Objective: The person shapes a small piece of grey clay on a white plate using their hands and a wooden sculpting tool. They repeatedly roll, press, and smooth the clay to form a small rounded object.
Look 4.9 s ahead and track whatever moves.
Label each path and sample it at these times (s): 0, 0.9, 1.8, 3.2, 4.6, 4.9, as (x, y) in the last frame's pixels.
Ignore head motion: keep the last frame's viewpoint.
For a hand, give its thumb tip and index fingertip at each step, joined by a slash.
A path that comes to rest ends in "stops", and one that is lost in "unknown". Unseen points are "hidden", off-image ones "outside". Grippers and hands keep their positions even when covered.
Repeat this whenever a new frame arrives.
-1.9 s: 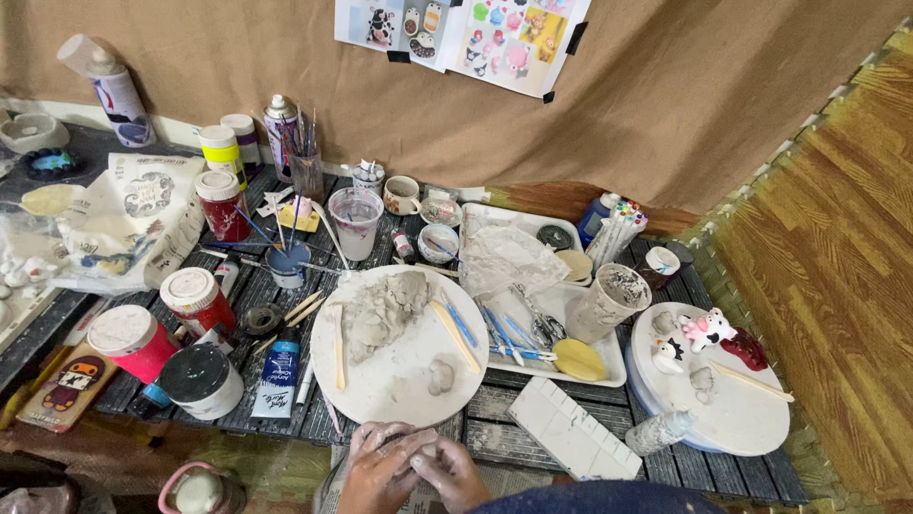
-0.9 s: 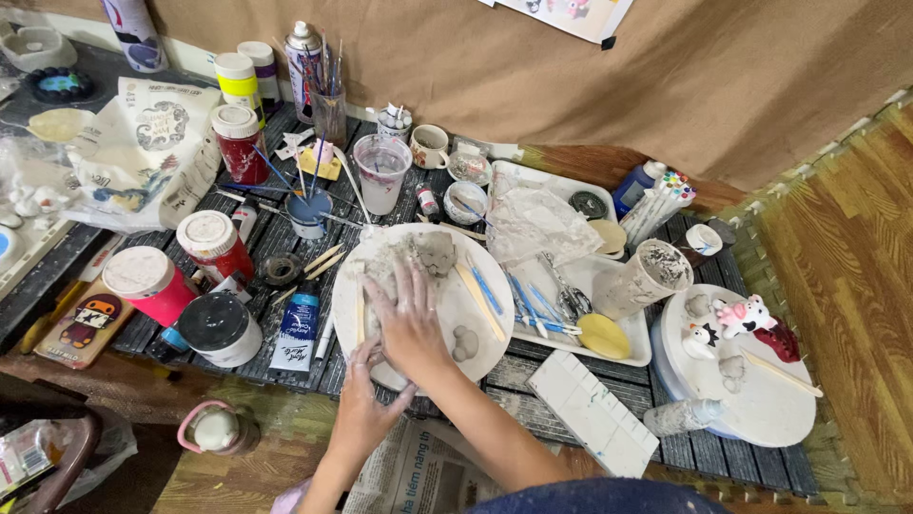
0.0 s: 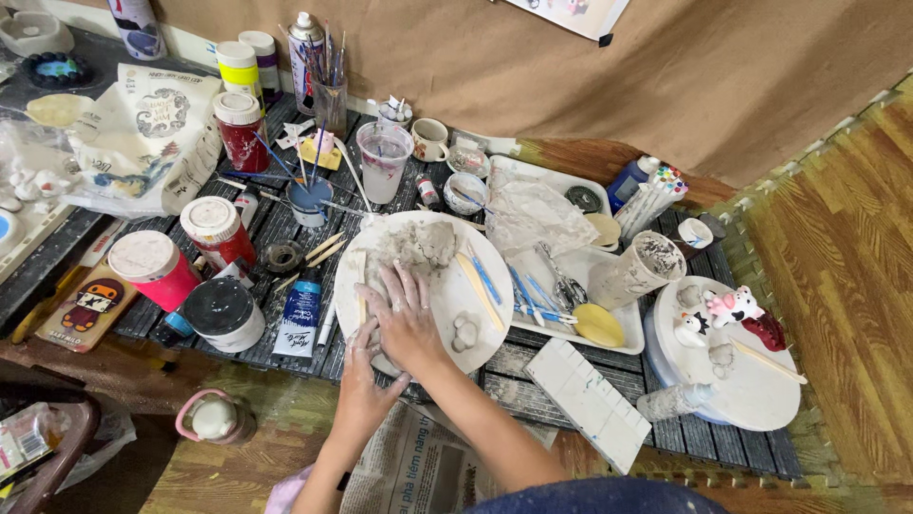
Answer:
small grey clay piece: (377, 347) (410, 354) (480, 356) (422, 369) (400, 348) (402, 352)
left hand: (411, 376)/(374, 321) (407, 374)/(399, 355) (449, 388)/(423, 338) (418, 388)/(407, 353) (406, 364)/(396, 339) (410, 368)/(397, 335)
right hand: (383, 318)/(360, 285) (425, 372)/(423, 343) (487, 362)/(485, 346) (412, 383)/(419, 351) (479, 310)/(490, 296) (484, 300)/(490, 295)

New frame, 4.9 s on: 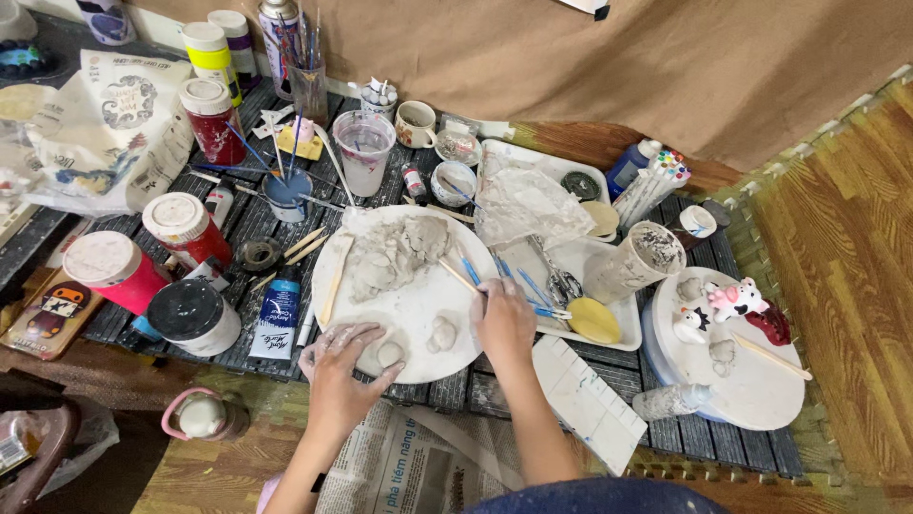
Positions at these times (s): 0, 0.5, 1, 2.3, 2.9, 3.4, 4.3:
wooden sculpting knife: (462, 280) (461, 297) (411, 345) (402, 349) (418, 337) (392, 354) (394, 366)
right hand: (476, 295)/(483, 289) (482, 315)/(484, 302) (435, 355)/(427, 341) (432, 376)/(416, 351) (436, 364)/(436, 349) (429, 373)/(418, 361) (438, 402)/(419, 373)

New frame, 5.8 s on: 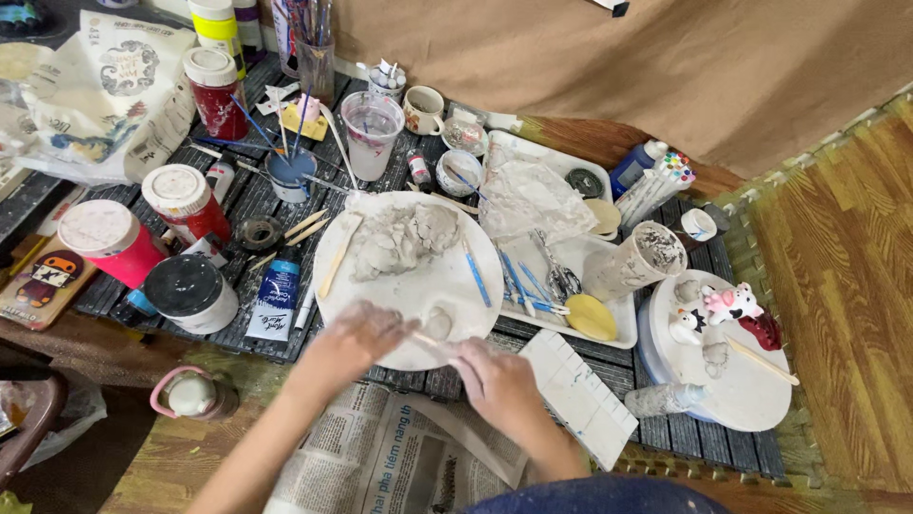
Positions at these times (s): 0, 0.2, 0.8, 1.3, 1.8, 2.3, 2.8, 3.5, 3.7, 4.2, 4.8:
small grey clay piece: hidden (379, 335) (379, 335) (384, 344) (379, 343) hidden hidden (382, 342) (383, 343) (390, 346) (406, 349)
wooden sculpting knife: (432, 343) (468, 301) (484, 264) stops
left hand: (372, 336)/(412, 318) (369, 263)/(370, 242) (391, 359)/(361, 314) (388, 361)/(378, 330) (367, 279)/(358, 249) (407, 301)/(434, 261) (415, 312)/(434, 283) (389, 361)/(367, 313) (393, 366)/(360, 308) (395, 372)/(364, 316) (392, 380)/(382, 337)
right hand: (454, 361)/(454, 353) (488, 323)/(482, 312) (428, 346)/(426, 320) (401, 357)/(396, 336) (401, 360)/(393, 339) (405, 358)/(395, 345) (403, 359)/(396, 351) (403, 360)/(396, 338) (405, 366)/(394, 331) (408, 366)/(398, 337) (398, 372)/(407, 331)

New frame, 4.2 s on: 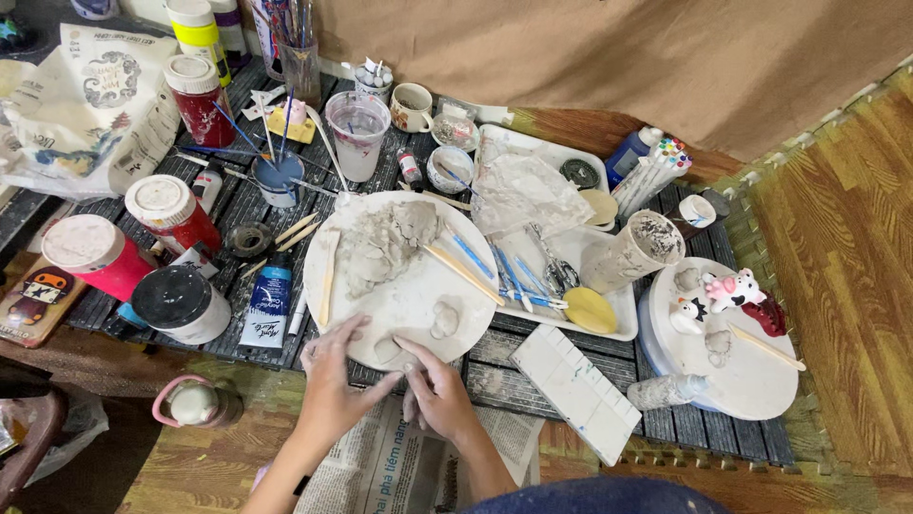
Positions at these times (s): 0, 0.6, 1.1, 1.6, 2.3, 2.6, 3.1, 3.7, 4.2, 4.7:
small grey clay piece: (387, 348) (403, 351) (426, 348) (420, 353) (410, 354) (407, 355) (401, 355) (396, 364) (412, 386) (424, 389)
left hand: (393, 374)/(359, 319) (390, 382)/(378, 340) (420, 383)/(406, 341) (428, 372)/(413, 339) (405, 376)/(400, 336) (408, 373)/(402, 334) (402, 378)/(398, 331) (407, 380)/(393, 345) (419, 398)/(408, 364) (428, 404)/(417, 368)
right hand: (406, 367)/(395, 338) (396, 374)/(404, 332) (419, 356)/(437, 336) (443, 364)/(431, 346) (425, 369)/(427, 336) (419, 369)/(418, 346) (435, 362)/(424, 350) (430, 370)/(422, 347) (427, 404)/(424, 385) (428, 401)/(432, 374)

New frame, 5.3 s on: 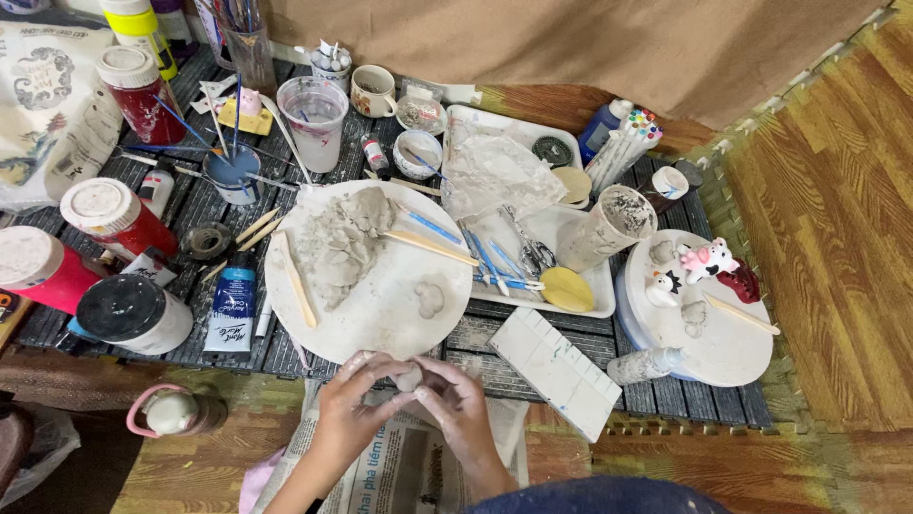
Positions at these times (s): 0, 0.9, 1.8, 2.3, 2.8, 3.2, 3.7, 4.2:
small grey clay piece: (408, 377) (474, 319) (420, 333) (388, 343) (385, 344) (398, 356) (401, 385) (405, 386)
left hand: (414, 397)/(405, 362) (439, 364)/(425, 314) (398, 355)/(390, 312) (394, 363)/(361, 312) (388, 364)/(355, 309) (386, 384)/(367, 340) (396, 406)/(389, 373) (401, 405)/(367, 366)
right hand: (418, 392)/(418, 361) (478, 317)/(474, 307) (417, 347)/(431, 327) (398, 352)/(401, 335) (398, 355)/(395, 336) (408, 367)/(407, 349) (406, 397)/(404, 369) (411, 399)/(411, 368)

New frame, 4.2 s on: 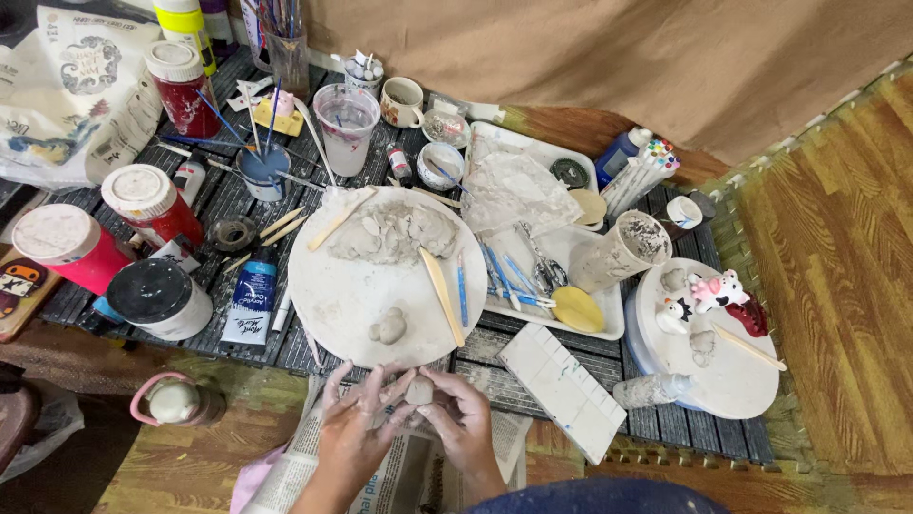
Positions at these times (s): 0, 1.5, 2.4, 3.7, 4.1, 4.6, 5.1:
small grey clay piece: (418, 391) (410, 404) (353, 338) stops
wooden sculpting knife: (442, 297) (442, 297) (442, 296) (388, 342) (387, 343) (383, 345) (370, 345)
left hand: (413, 410)/(385, 368) (411, 420)/(384, 371) (364, 355)/(352, 325) (372, 346)/(360, 323) (372, 347)/(359, 324) (371, 347)/(360, 325) (364, 348)/(353, 328)
right hand: (423, 405)/(424, 374) (414, 412)/(422, 386) (445, 329)/(456, 312) (417, 366)/(401, 329) (419, 364)/(400, 329) (420, 371)/(403, 333) (393, 385)/(384, 339)

